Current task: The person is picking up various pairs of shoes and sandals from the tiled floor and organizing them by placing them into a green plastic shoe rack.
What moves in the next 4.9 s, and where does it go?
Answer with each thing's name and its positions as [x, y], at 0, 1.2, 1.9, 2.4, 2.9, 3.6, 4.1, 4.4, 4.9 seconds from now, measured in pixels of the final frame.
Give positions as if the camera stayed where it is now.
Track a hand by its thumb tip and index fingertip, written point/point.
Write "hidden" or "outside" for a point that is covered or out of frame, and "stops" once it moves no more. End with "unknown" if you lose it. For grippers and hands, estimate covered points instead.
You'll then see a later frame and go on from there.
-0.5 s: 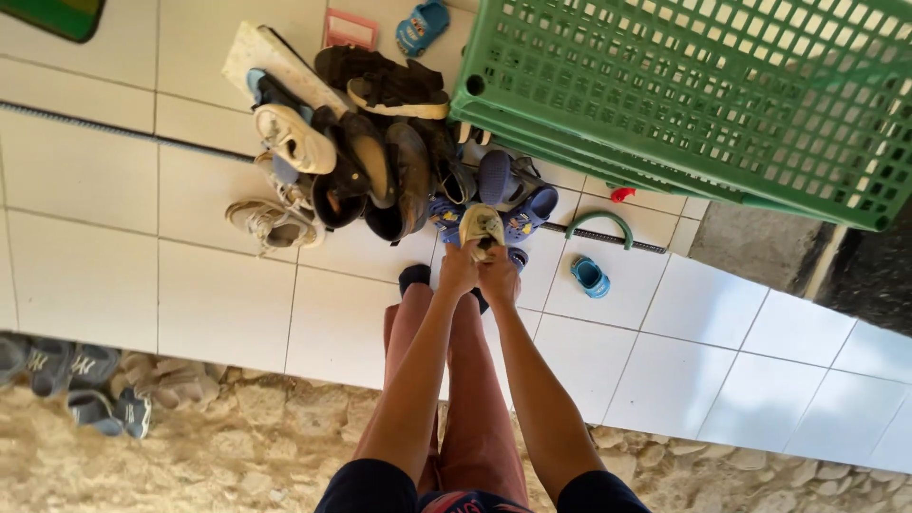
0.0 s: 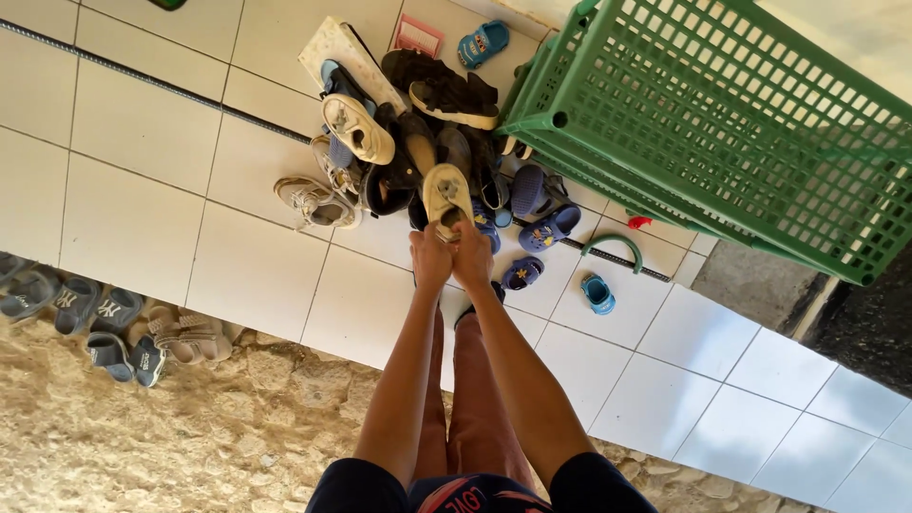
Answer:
cream sneaker with tan sole: [447, 200] [461, 125] stops
black sandal with white-edged sole: [507, 145] [507, 145] [504, 158] [505, 175] [484, 221] [376, 141] [377, 92] outside outside
black sandal with white-edged sole: [524, 151] [524, 151] [522, 166] [529, 183] [511, 234] [397, 142] [379, 95] [393, 90] [393, 90]
left hand: [447, 245]/[436, 222] [502, 182]/[495, 172] [507, 166]/[508, 150] [520, 211]/[506, 185] [506, 260]/[490, 222] [386, 169]/[363, 134] [360, 161]/[356, 138] [369, 169]/[367, 152] [359, 175]/[355, 157]
right hand: [447, 243]/[455, 229] [499, 196]/[501, 194] [513, 170]/[521, 171] [513, 211]/[522, 213] [508, 259]/[515, 266] [395, 174]/[413, 190] [374, 192]/[387, 160] [366, 182]/[372, 156] [359, 184]/[366, 165]

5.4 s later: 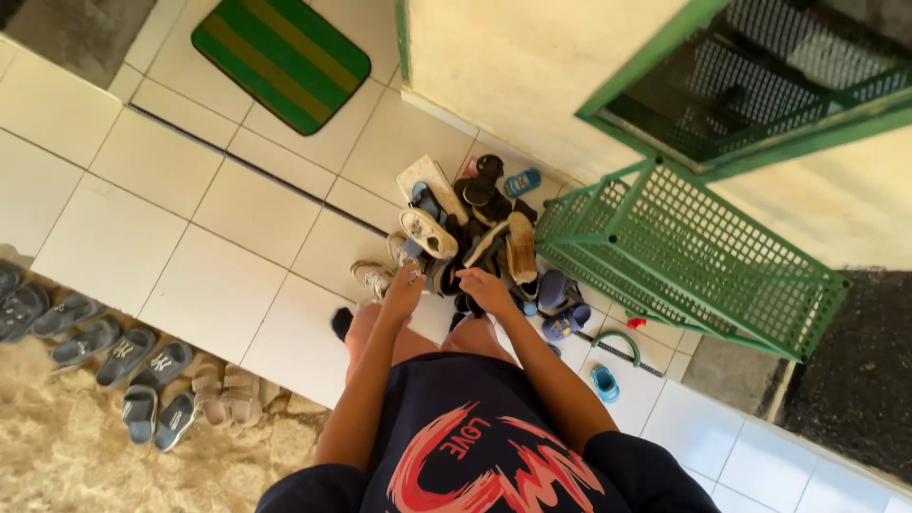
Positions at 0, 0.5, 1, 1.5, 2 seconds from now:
left hand: [423, 273]/[414, 260] [332, 219]/[332, 210] [344, 179]/[344, 172] [395, 202]/[396, 195] [448, 193]/[449, 187]
right hand: [457, 278]/[457, 271] [357, 224]/[358, 219] [407, 205]/[407, 200] [432, 224]/[431, 220] [460, 214]/[462, 210]

